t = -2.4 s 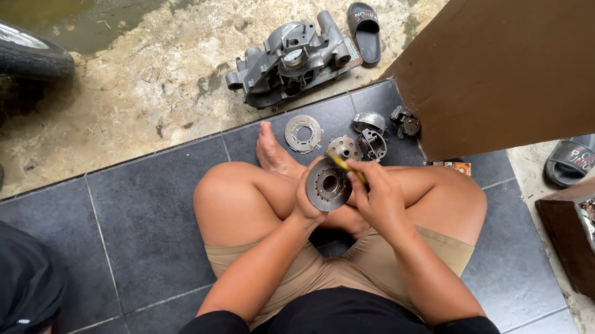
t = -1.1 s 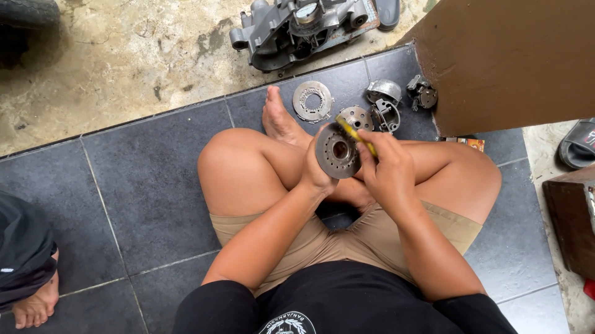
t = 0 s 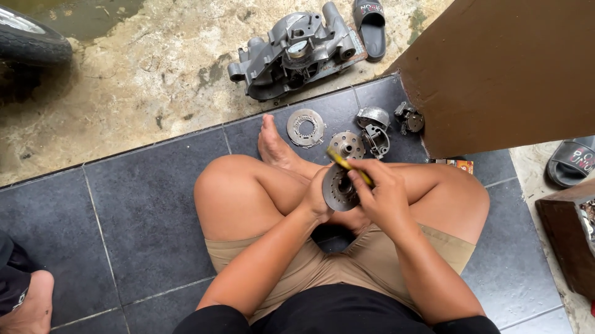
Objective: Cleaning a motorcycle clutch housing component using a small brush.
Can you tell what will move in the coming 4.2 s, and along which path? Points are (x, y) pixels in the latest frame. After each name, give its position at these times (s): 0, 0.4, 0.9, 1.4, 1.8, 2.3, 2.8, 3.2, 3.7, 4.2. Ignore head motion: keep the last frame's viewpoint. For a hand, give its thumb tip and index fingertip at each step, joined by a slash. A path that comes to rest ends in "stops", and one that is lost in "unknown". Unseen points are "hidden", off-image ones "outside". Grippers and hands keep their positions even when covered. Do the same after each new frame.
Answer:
round metal clutch hub: (343, 186) (340, 186) (334, 181) (334, 180) (335, 179) (335, 183) (333, 184) (330, 181) (336, 176) (339, 178)
small yellow-handled brush: (355, 170) (352, 175) (342, 187) (351, 179) (347, 186) (351, 180) (351, 181) (347, 188) (353, 178) (358, 174)
left hand: (316, 158)/(332, 166) (318, 158)/(333, 166) (318, 157)/(333, 164) (319, 157)/(334, 163) (320, 158)/(335, 164) (321, 158)/(337, 163) (321, 158)/(336, 162) (321, 158)/(337, 161) (321, 164)/(333, 162) (326, 165)/(340, 163)
right hand: (350, 172)/(344, 165) (351, 176)/(346, 167) (345, 184)/(340, 177) (347, 183)/(341, 177) (349, 185)/(342, 177) (351, 186)/(344, 178) (350, 185)/(346, 177) (348, 187)/(343, 179) (351, 183)/(346, 175) (357, 182)/(353, 176)

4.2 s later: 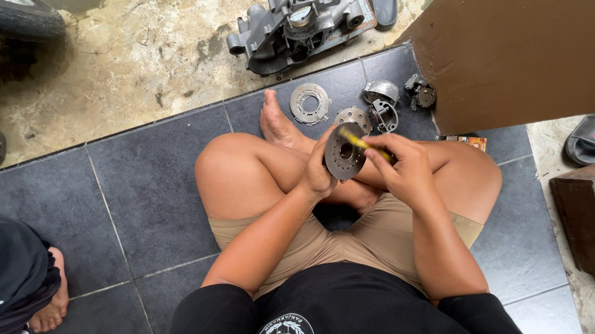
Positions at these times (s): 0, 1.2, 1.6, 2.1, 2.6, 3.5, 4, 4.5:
small yellow-handled brush: (366, 147) (368, 145) (362, 158) (360, 162) (359, 155) (358, 160) (360, 159) (367, 151)

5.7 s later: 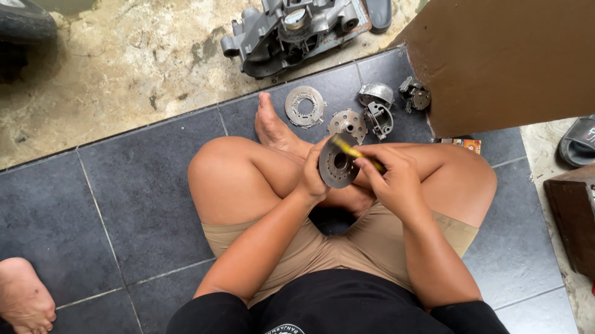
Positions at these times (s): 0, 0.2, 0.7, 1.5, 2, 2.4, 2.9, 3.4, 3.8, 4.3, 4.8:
small yellow-handled brush: (360, 156) (357, 166) (359, 166) (363, 152) (359, 157) (355, 165) (374, 150) (368, 150) (353, 163) (352, 163) (358, 156)
right hand: (356, 165)/(352, 154) (355, 167)/(349, 159) (358, 165)/(354, 157) (360, 161)/(354, 152) (355, 162)/(350, 154) (349, 166)/(343, 159) (355, 152)/(360, 149) (356, 150)/(360, 151) (346, 160)/(350, 158) (348, 156)/(353, 156) (353, 152)/(358, 152)

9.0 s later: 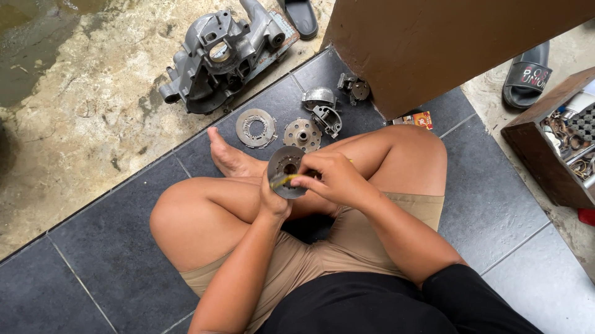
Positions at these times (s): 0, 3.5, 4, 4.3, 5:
round metal clutch hub: (288, 173) (279, 162) (279, 164) (280, 163) (284, 168)
small yellow-handled brush: (305, 173) (295, 167) (295, 169) (296, 170) (303, 161)
left hand: (270, 165)/(285, 166) (270, 157)/(272, 155) stops

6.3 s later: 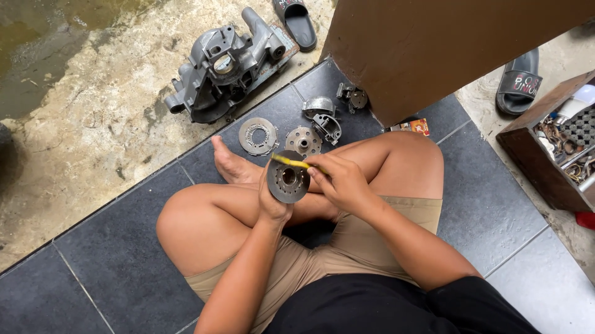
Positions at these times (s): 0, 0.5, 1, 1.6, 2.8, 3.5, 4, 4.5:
small yellow-handled brush: (306, 165) (307, 172) (306, 174) (309, 166) (305, 205) (319, 195) (321, 189) (324, 185)
right hand: (309, 176)/(300, 168) (310, 181)/(302, 173) (312, 178)/(305, 170) (308, 180)/(309, 172) (315, 206)/(311, 199) (326, 201)/(322, 191) (327, 198)/(324, 188) (329, 200)/(328, 189)

